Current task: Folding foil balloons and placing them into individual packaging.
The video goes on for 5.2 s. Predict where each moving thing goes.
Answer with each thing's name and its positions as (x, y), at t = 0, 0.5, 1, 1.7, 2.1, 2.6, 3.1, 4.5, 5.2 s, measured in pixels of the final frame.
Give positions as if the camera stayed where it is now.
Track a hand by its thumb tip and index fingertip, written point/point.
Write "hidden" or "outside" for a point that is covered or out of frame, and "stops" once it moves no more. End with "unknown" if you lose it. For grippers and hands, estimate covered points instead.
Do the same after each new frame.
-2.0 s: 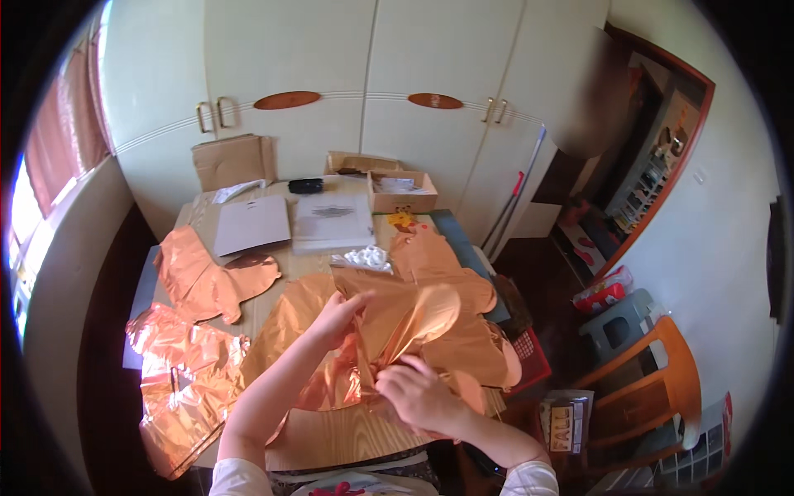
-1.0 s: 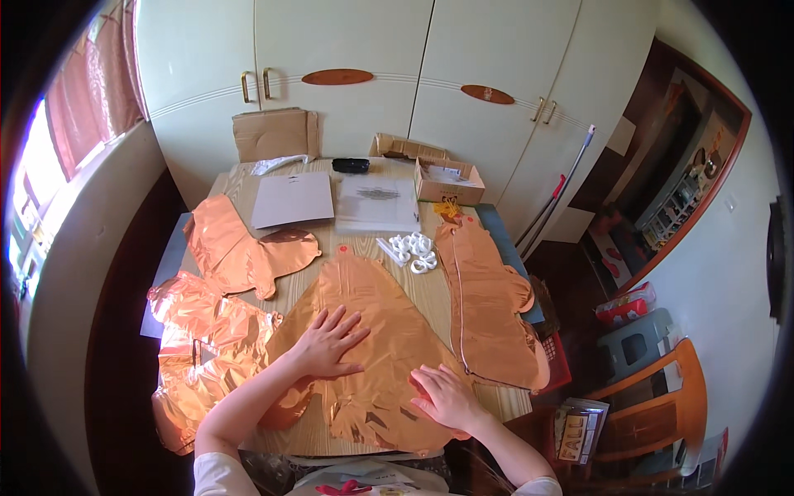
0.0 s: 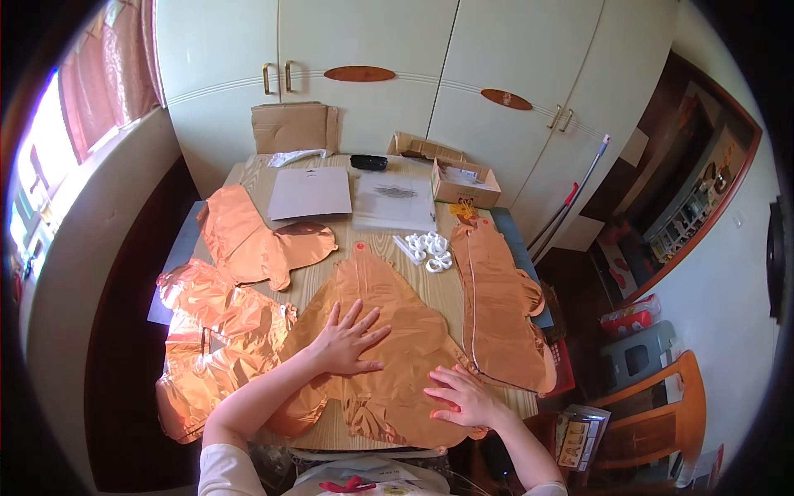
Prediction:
small copper foil balloon: (391, 360) (391, 334) (391, 334) (391, 334) (391, 334) (391, 334) (391, 334) hidden hidden
small copper foil balloon: (258, 244) (260, 239) (245, 240) (247, 239) (246, 240) (246, 239) (244, 238) (395, 345) (391, 358)
left hand: (381, 367)/(386, 324) (251, 264)/(251, 259) (233, 273)/(232, 267) (241, 279)/(242, 264) (242, 283)/(241, 262) (239, 281)/(235, 261) (258, 288)/(256, 266) (357, 324)/(342, 291) (355, 334)/(353, 304)
right hand: (433, 416)/(427, 390) (289, 296)/(286, 278) (261, 276)/(266, 276) (264, 268)/(271, 262) (261, 270)/(261, 261) (261, 271)/(262, 267) (258, 250)/(261, 247) (388, 428)/(372, 422) (415, 363)/(409, 346)

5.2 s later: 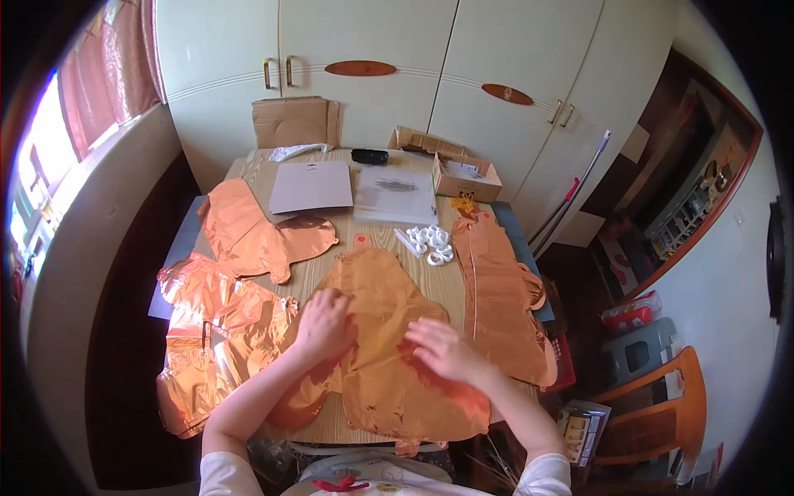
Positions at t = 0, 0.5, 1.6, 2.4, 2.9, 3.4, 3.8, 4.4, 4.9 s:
left hand: (354, 328)/(352, 297) (381, 370)/(388, 326) (389, 374)/(399, 334) unknown
right hand: (415, 356)/(409, 339) (415, 340)/(411, 320) (417, 342)/(410, 318) (417, 340)/(414, 313) (419, 331)/(434, 306) (431, 339)/(421, 316) (412, 344)/(407, 321) (402, 348)/(397, 300) (402, 353)/(395, 300)

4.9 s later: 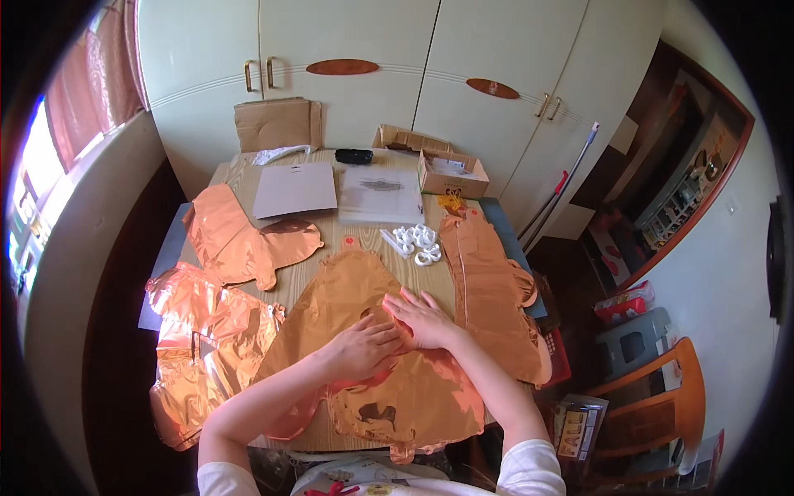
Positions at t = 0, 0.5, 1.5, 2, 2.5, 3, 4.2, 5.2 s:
small copper foil balloon: (382, 353) (382, 357) (379, 358) (368, 350) stops
left hand: (389, 362)/(399, 335) (387, 357)/(391, 310) (385, 374)/(393, 317) unknown
right hand: (394, 355)/(385, 301) (395, 363)/(386, 299) (449, 439)/(441, 441) (391, 440)/(392, 432) (386, 445)/(386, 435) (406, 419)/(411, 388) (403, 441)/(402, 380) (416, 400)/(415, 378)

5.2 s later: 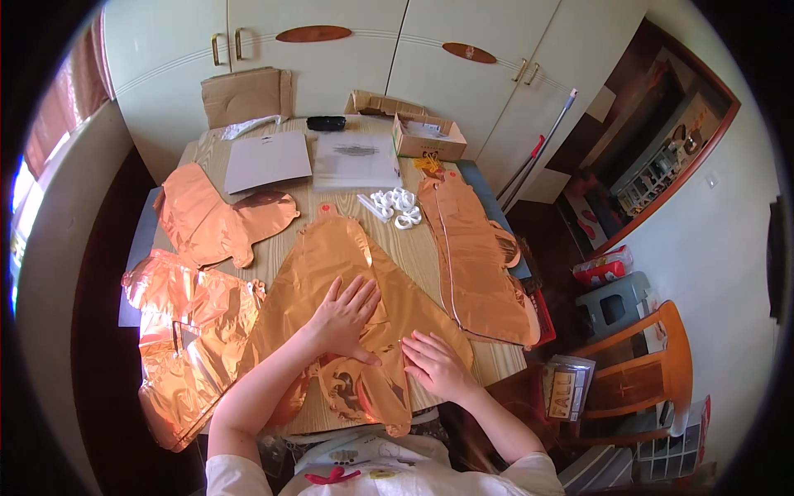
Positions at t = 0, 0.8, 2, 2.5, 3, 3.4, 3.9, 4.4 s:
right hand: (407, 368)/(404, 346) (404, 350)/(398, 339) (399, 343)/(397, 332) (401, 385)/(404, 359) (392, 394)/(396, 362) (392, 395)/(395, 362) (392, 404)/(392, 345) (402, 417)/(395, 364)

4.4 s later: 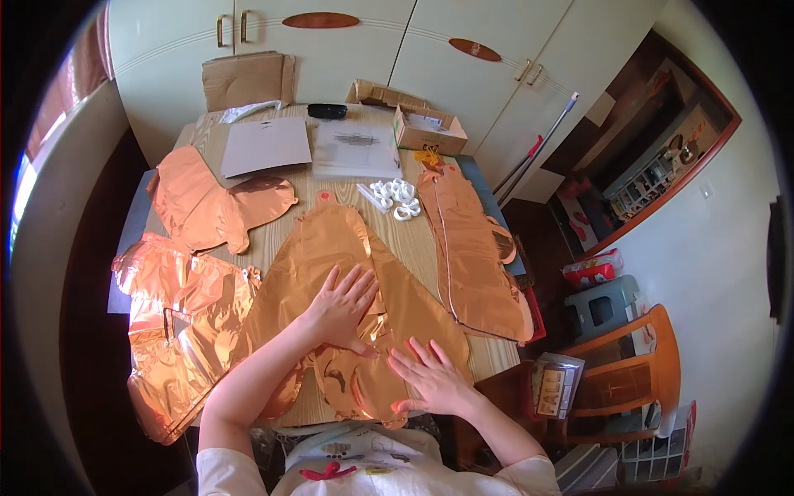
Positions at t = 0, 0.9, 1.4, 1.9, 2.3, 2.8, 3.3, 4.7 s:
right hand: (397, 410)/(390, 356) (404, 408)/(401, 401) (388, 356)/(381, 334) (383, 360)/(376, 332) (396, 368)/(395, 348) (393, 375)/(393, 347) (400, 395)/(392, 353) (418, 365)/(425, 339)

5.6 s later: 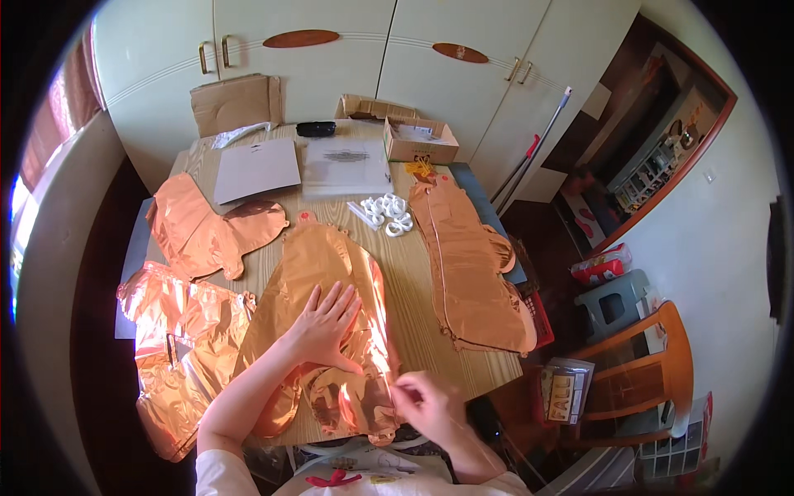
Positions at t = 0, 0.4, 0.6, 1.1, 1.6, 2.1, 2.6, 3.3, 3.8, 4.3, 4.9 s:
left hand: (360, 372)/(355, 297) (348, 316)/(342, 310) (344, 318)/(335, 315) (337, 321)/(330, 319) (335, 323)/(328, 318) (358, 280)/(343, 278) (351, 270)/(341, 267) (375, 338)/(368, 302) (371, 319)/(353, 251) (366, 310)/(355, 246) (373, 368)/(378, 348)
right hand: (388, 387)/(398, 382) (320, 398)/(326, 395) (337, 393)/(337, 384) (397, 366)/(377, 361) (395, 368)/(383, 364) stops

